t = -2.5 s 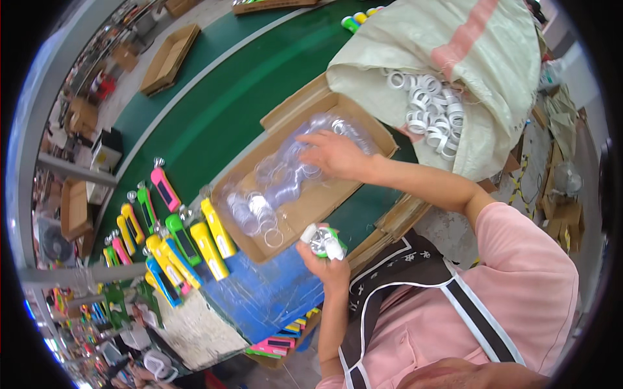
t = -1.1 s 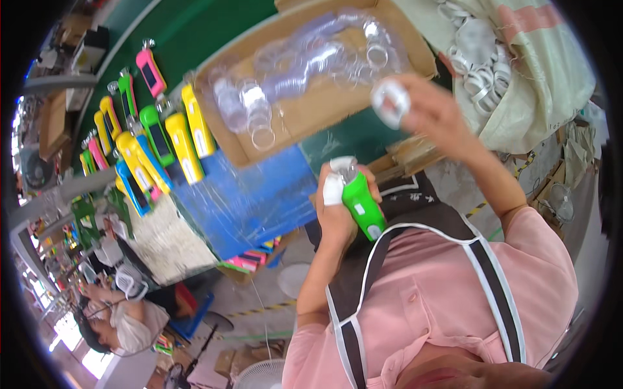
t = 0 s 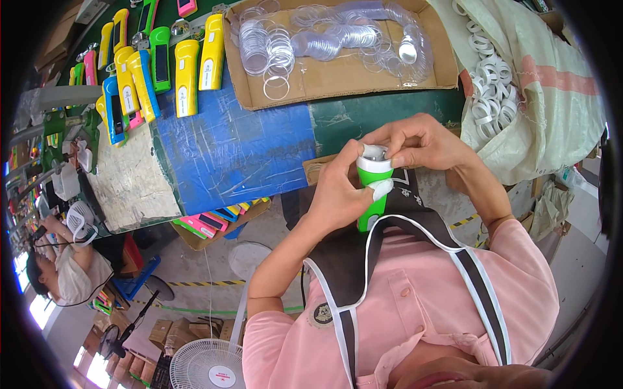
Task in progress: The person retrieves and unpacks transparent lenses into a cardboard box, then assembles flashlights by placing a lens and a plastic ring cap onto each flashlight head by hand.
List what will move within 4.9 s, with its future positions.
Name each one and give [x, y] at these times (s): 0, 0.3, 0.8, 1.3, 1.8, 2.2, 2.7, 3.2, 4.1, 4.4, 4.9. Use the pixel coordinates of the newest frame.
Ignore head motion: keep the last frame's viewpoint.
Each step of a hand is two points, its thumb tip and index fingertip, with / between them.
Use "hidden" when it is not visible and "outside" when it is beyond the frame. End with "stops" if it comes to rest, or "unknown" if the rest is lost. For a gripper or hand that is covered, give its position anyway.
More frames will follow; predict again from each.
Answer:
green and pink flashlight: [373, 194] [373, 192] [376, 176] [381, 111] outside outside stops
pink and yellow flashlight: [187, 6] [187, 6] [187, 6] [187, 6] outside outside [321, 114] [324, 138] [348, 148] [346, 133] [364, 176]
white plastic ring cap: [375, 161] [374, 154] [377, 134] [387, 67] outside hidden hidden hidden hidden hidden hidden
left hand: [385, 184]/[373, 157] [386, 177]/[374, 153] [387, 161]/[365, 126] [392, 141]/[372, 111] outside outside [359, 125]/[322, 74] [346, 126]/[330, 112] [362, 143]/[350, 121] [361, 141]/[339, 112] [347, 128]/[362, 131]
right hand: [390, 164]/[395, 162] [385, 161]/[397, 152] [380, 126]/[369, 106] [409, 62]/[370, 44] outside outside [368, 115]/[343, 106] [276, 89]/[265, 79] [384, 98]/[372, 84] [467, 50]/[472, 50] [480, 48]/[480, 44]

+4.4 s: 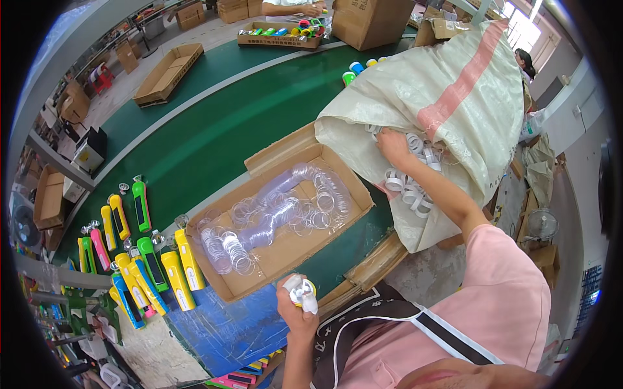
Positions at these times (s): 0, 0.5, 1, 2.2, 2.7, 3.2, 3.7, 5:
pink and yellow flashlight: [302, 294] [328, 317] [343, 317] [351, 315] [332, 301] [314, 292] [276, 223] [331, 84]
green and pink flashlight: [141, 205] [141, 205] [141, 205] [141, 205] [141, 205] [141, 205] [141, 205] [270, 300]
white plastic ring cap: hidden [371, 129] [328, 287] [328, 298] [324, 292] [305, 303] [248, 199] [321, 78]
left hand: [310, 298]/[293, 279] [299, 292]/[311, 288] [309, 296]/[324, 290] [347, 309]/[331, 293] [344, 305]/[315, 284] [319, 282]/[304, 275] [296, 243]/[275, 228] [293, 293]/[261, 275]
right hand: [378, 145]/[381, 142] [381, 143]/[379, 138] [334, 297]/[327, 296] [322, 306]/[317, 291] [323, 314]/[305, 281] [309, 317]/[293, 291] [234, 199]/[232, 195] [293, 290]/[283, 285]

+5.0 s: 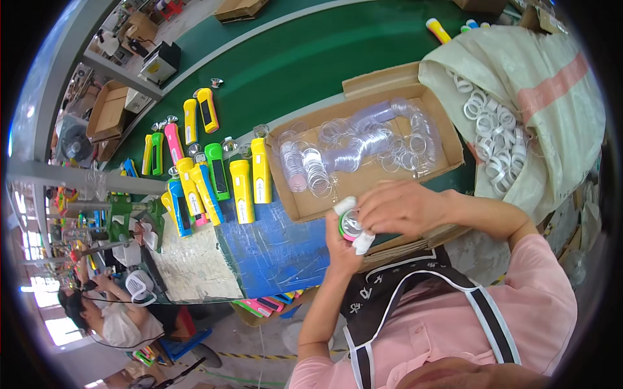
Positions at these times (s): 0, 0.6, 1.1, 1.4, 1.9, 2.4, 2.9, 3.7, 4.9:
green and pink flashlight: [350, 227] [371, 222] [388, 235] [390, 247] [401, 271] [407, 271] [408, 268] [412, 263] [363, 89]
white plastic ring cap: hidden hidden hidden [472, 118] [397, 233] [401, 248] [402, 241] [402, 240] [364, 44]
left hand: [372, 226]/[344, 199] [382, 216]/[370, 202] [403, 233]/[392, 213] [379, 222]/[384, 213] [385, 236]/[400, 233] [414, 266]/[403, 242] [413, 260]/[403, 242] [412, 259]/[403, 240] [375, 113]/[352, 92]
right hand: [377, 223]/[370, 214] [373, 127]/[374, 121] [444, 142]/[445, 133] [473, 122]/[474, 124] [408, 244]/[401, 238] [411, 251]/[412, 247] [406, 247]/[413, 237] [401, 251]/[403, 229] [347, 44]/[342, 43]

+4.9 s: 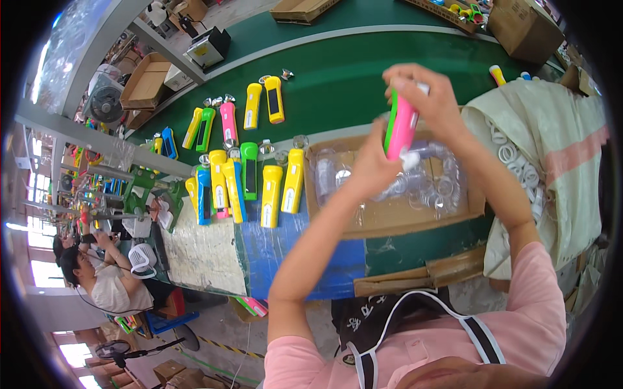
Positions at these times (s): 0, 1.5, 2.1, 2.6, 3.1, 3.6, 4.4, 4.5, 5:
green and pink flashlight: [401, 124] [496, 78] stops
pink and yellow flashlight: [274, 99] [389, 262] [383, 260] [397, 260] [399, 269] [403, 293] [403, 303] stops
white plastic ring cap: [417, 88] [493, 71] stops
white plastic ring cap: hidden hidden hidden hidden [502, 155] [435, 251] [409, 279] [411, 282] [411, 273]
clear round lens: hidden hidden hidden [423, 252] [399, 265] [401, 267] hidden hidden hidden
left hand: [410, 153]/[391, 127] [408, 268]/[390, 226] [393, 259]/[388, 240] [403, 261]/[396, 240] [406, 269]/[398, 250] [394, 266]/[407, 263] [417, 300]/[413, 278] [417, 300]/[413, 279] [417, 294]/[413, 271]
right hand: [400, 83]/[394, 79] [406, 261]/[404, 254] [411, 182]/[404, 170] [423, 256]/[411, 237] [496, 165]/[499, 162] [447, 245]/[436, 226] [420, 286]/[421, 282] [421, 286]/[423, 282] [407, 283]/[414, 263]

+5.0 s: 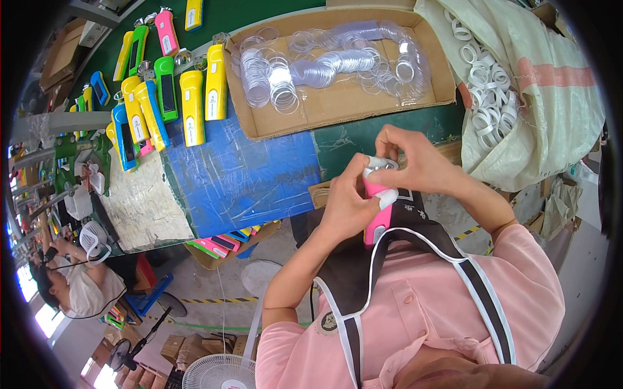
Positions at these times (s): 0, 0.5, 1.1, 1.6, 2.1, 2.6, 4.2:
pink and yellow flashlight: [379, 206] [366, 176] [377, 123] outside outside stops
yellow and blue flashlight: [194, 13] [194, 13] [194, 13] outside outside [344, 149] [380, 163]
white plastic ring cap: [381, 170] [372, 177] [406, 82] outside outside stops
left hand: [393, 196]/[382, 168] [388, 177]/[372, 150] [393, 152]/[380, 123] outside outside [349, 155]/[318, 98] [392, 165]/[385, 139]
right hand: [379, 182]/[382, 157] [374, 203]/[364, 146] [379, 93]/[369, 70] outside outside [368, 147]/[361, 128] [441, 67]/[439, 60]

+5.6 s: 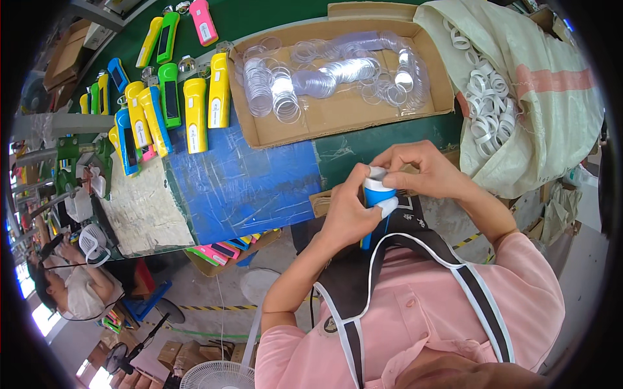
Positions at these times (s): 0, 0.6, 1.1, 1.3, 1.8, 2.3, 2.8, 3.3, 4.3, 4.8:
yellow and blue flashlight: [377, 206] [375, 200] [362, 171] [369, 160] [362, 164] [366, 149] outside outside stops
pink and yellow flashlight: [202, 21] [202, 21] [202, 21] [202, 21] [202, 21] [202, 21] [202, 21] outside [343, 148] [374, 164]
white plastic ring cap: [379, 181] [380, 176] [367, 171] [374, 159] [372, 159] [384, 143] outside outside stops
left hand: [391, 202]/[378, 180] [392, 202]/[373, 164] [382, 163]/[368, 144] [380, 171]/[367, 144] [378, 166]/[368, 139] [381, 165]/[373, 128] [325, 1]/outside outside [362, 140]/[347, 124] [385, 166]/[379, 140]
right hand: [392, 188]/[395, 184] [379, 197]/[390, 172] [365, 194]/[370, 148] [371, 183]/[377, 133] [376, 146]/[349, 144] [390, 141]/[363, 115] outside outside [373, 71]/[372, 60] [411, 98]/[401, 95]

